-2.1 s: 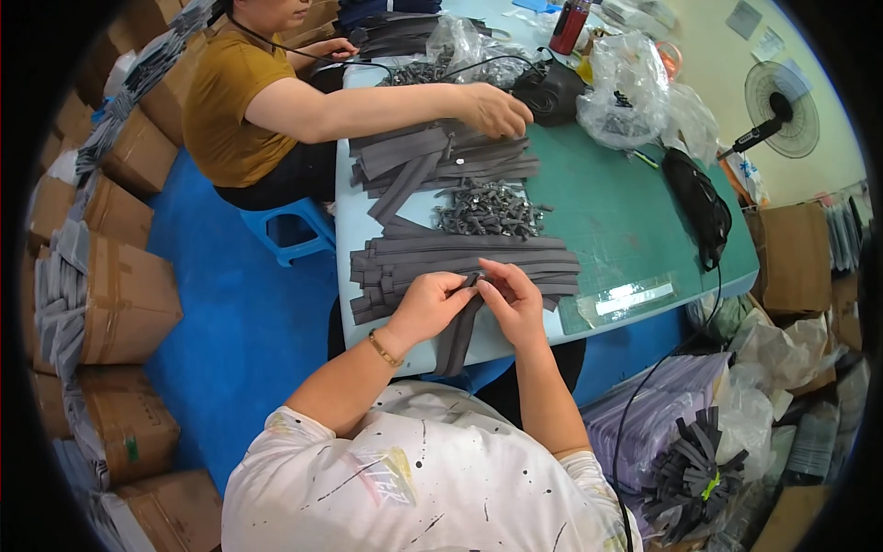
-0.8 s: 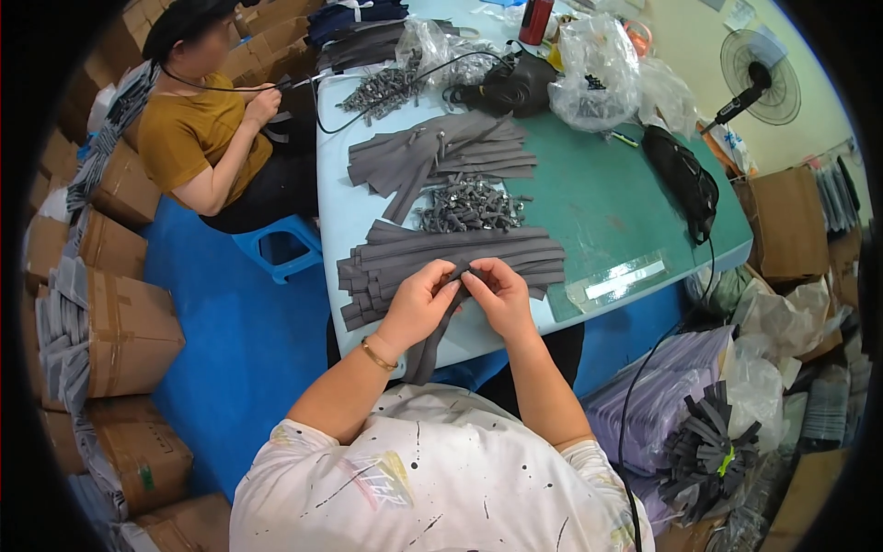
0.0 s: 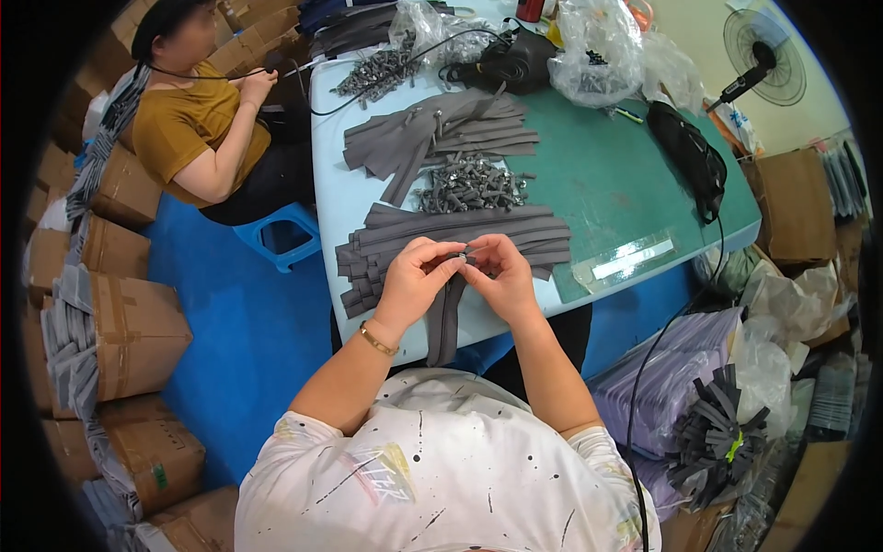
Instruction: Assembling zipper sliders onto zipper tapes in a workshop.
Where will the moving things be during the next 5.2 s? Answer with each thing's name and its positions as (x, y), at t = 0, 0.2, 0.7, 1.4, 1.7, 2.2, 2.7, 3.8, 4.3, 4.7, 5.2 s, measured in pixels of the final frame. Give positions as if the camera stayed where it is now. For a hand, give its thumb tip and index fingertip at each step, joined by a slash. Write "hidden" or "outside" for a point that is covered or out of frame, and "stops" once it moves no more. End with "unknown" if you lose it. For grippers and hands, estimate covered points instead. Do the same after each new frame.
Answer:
gray zipper tape: (444, 312) (439, 314) (445, 314) (443, 307) (449, 311) (464, 304) (465, 303) (461, 314) (453, 317) (466, 319) (428, 164)
metal zipper slider: (464, 257) (455, 258) (462, 253) (450, 248) (457, 252) (461, 249) (463, 250) (464, 256) (465, 257) (469, 269) (426, 163)
left hand: (456, 261)/(460, 251) (453, 258)/(458, 248) (451, 254)/(458, 248) (441, 246)/(449, 238) (448, 254)/(454, 243) (455, 261)/(459, 252) (459, 267)/(463, 274) (460, 270)/(466, 270) (459, 269)/(457, 275) (467, 279)/(468, 274) (410, 149)/(398, 128)
right hand: (461, 268)/(471, 247) (456, 274)/(470, 259) (458, 274)/(471, 261) (453, 259)/(454, 253) (457, 261)/(462, 258) (468, 261)/(466, 234) (467, 261)/(463, 245) (468, 265)/(468, 254) (468, 262)/(470, 253) (481, 261)/(482, 258) (535, 130)/(528, 128)

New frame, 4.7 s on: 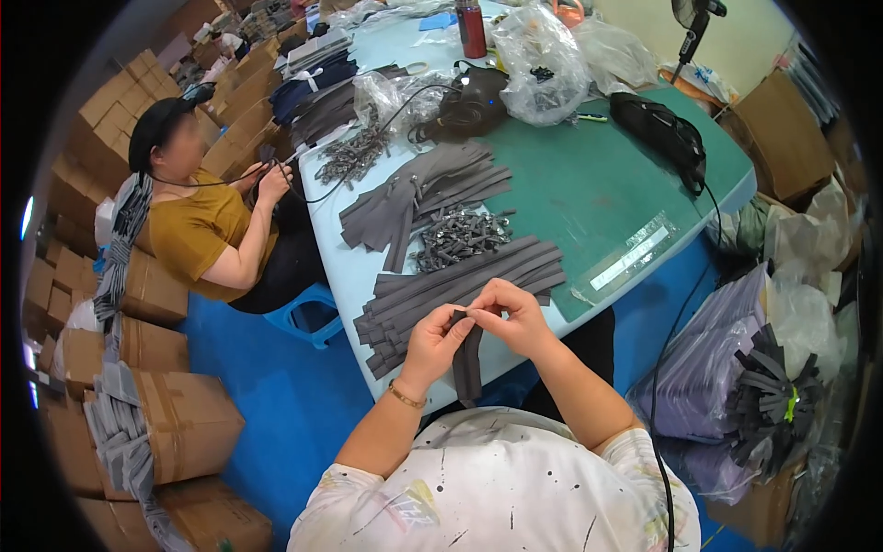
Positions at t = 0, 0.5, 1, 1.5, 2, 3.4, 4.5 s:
gray zipper tape: (468, 359) (405, 233) stops
metal zipper slider: (466, 313) (407, 230) stops
gray zipper tape: hidden hidden (405, 292) (414, 284) (434, 318) (467, 332) (477, 340)
left hand: (470, 323)/(472, 317) (391, 221)/(376, 204) (385, 305)/(377, 298) (391, 289)/(376, 276) (444, 322)/(441, 308) (462, 271)/(472, 270) (464, 278)/(471, 272)
right hand: (479, 303)/(479, 300) (496, 169)/(491, 168) (431, 294)/(423, 278) (419, 301)/(421, 283) (455, 313)/(453, 307) (470, 235)/(469, 225) (480, 268)/(473, 258)

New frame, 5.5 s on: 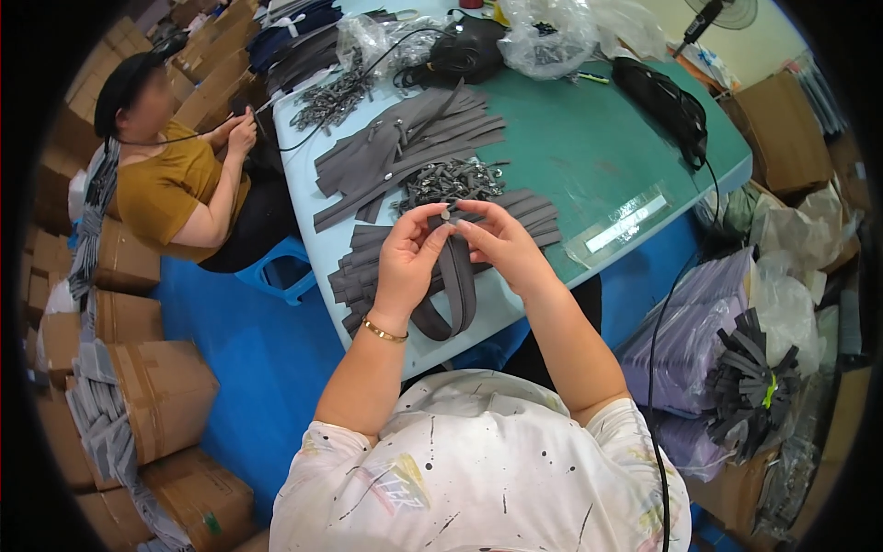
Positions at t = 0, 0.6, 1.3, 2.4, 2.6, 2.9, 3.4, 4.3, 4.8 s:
gray zipper tape: (459, 293) (460, 297) (470, 300) (484, 307) (470, 304) (477, 309) (485, 275) (450, 311) (456, 309)
metal zipper slider: (446, 215) (439, 218) (454, 233) (476, 247) (465, 243) (471, 238) (467, 239) (459, 240) (461, 250)
left hand: (446, 230)/(443, 208) (435, 227)/(437, 207) (442, 236)/(451, 225) (468, 250)/(480, 241) (470, 261)/(469, 228) (469, 257)/(456, 245) (477, 232)/(465, 229) (458, 252)/(457, 248) (455, 260)/(451, 252)
right hand: (462, 227)/(464, 202) (458, 234)/(459, 228) (472, 247)/(475, 243) (484, 253)/(483, 251) (475, 250)/(475, 243) (478, 247)/(467, 221) (493, 222)/(487, 205) (472, 248)/(460, 232) (471, 258)/(461, 243)

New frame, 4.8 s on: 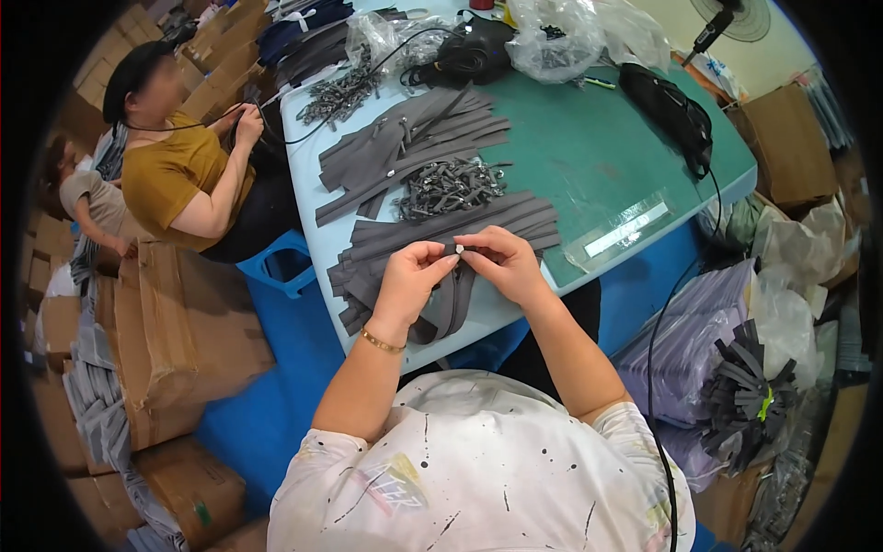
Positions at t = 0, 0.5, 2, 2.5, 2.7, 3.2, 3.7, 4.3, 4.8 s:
gray zipper tape: (453, 306) (451, 304) (447, 303) (451, 302) (445, 306) (452, 293) (450, 301) (444, 300) (430, 289)
metal zipper slider: (459, 248) (459, 245) (455, 251) (460, 251) (455, 255) (463, 243) (458, 243) (449, 243) (422, 232)
left hand: (453, 258)/(450, 250) (451, 260)/(450, 250) (452, 266)/(460, 271) (457, 269)/(462, 273) (456, 266)/(462, 268) (453, 261)/(452, 261) (452, 258)/(452, 254) (446, 253)/(438, 230) (417, 240)/(421, 219)
right hand: (469, 257)/(459, 242) (465, 256)/(458, 238) (464, 261)/(456, 245) (464, 260)/(464, 249) (461, 263)/(460, 251) (469, 247)/(464, 237) (470, 249)/(461, 238) (459, 250)/(453, 230) (454, 246)/(456, 235)

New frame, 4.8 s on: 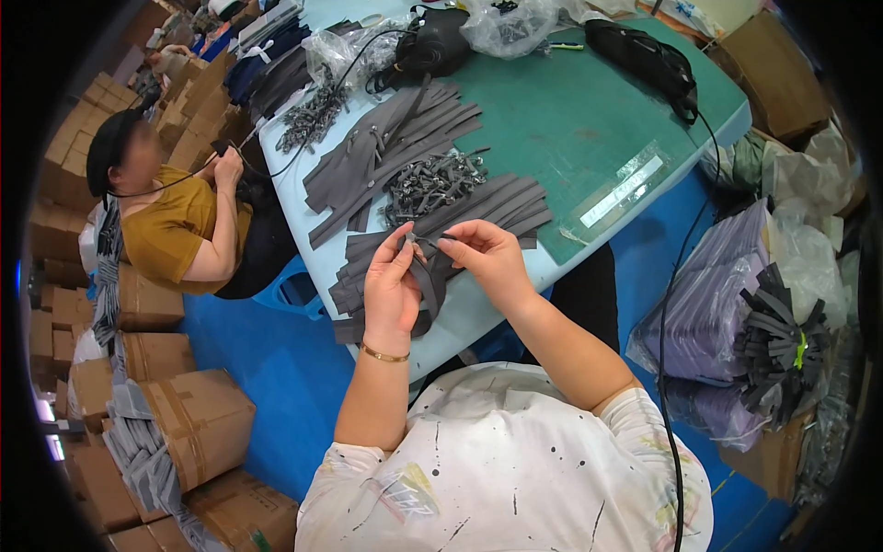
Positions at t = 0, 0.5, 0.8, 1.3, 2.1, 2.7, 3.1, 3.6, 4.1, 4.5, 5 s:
gray zipper tape: (429, 293) (430, 297) (435, 295) (434, 297) (436, 296) (439, 295) (440, 298) (443, 292) (444, 285) stops
metal zipper slider: (411, 237) (437, 251) (442, 246) (442, 246) (445, 245) (448, 246) (447, 249) (448, 256) (454, 252) stops
left hand: (407, 246)/(408, 225) (429, 256)/(436, 239) (436, 256)/(442, 237) (436, 258)/(436, 248) (442, 258)/(438, 248) (451, 265)/(452, 271) (450, 263)/(450, 274) (456, 264)/(452, 268) (453, 264)/(456, 261) stops
right hand: (444, 245)/(445, 233) (445, 256)/(447, 256) (449, 254)/(450, 247) (453, 256)/(440, 236) (456, 256)/(444, 237) (459, 257)/(444, 237) (460, 255)/(444, 241) (458, 259)/(452, 246) (460, 257)/(454, 243) (459, 256)/(454, 243) (464, 251)/(463, 246)

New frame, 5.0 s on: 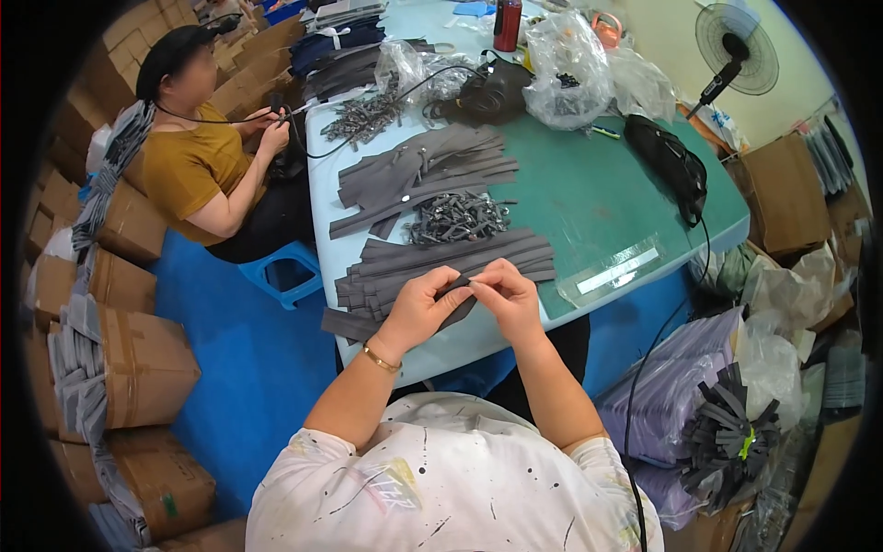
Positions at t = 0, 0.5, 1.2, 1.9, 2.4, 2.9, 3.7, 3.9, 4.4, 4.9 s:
gray zipper tape: (457, 304) (433, 160) (436, 168) stops
metal zipper slider: (470, 283) (420, 151) hidden hidden hidden hidden hidden hidden hidden hidden
gray zipper tape: hidden hidden (419, 275) (431, 287) (440, 309) (503, 312) (407, 324) stops
metal zipper slider: hidden hidden hidden hidden hidden hidden hidden (459, 217) (447, 236) (449, 241)
left hand: (467, 289)/(462, 285) (410, 188)/(395, 183) (383, 278)/(379, 260) (433, 294)/(430, 282) (424, 301)/(416, 264) (414, 299)/(419, 283) (423, 235)/(433, 231) (434, 240)/(439, 235) (440, 246)/(440, 241) (443, 251)/(445, 245)
right hand: (475, 282)/(475, 279) (506, 158)/(504, 157) (447, 275)/(448, 271) (444, 278)/(442, 267) (439, 289)/(433, 261) (430, 293)/(429, 287) (461, 214)/(464, 209) (462, 216)/(463, 210) (454, 230)/(454, 234) (456, 235)/(458, 238)

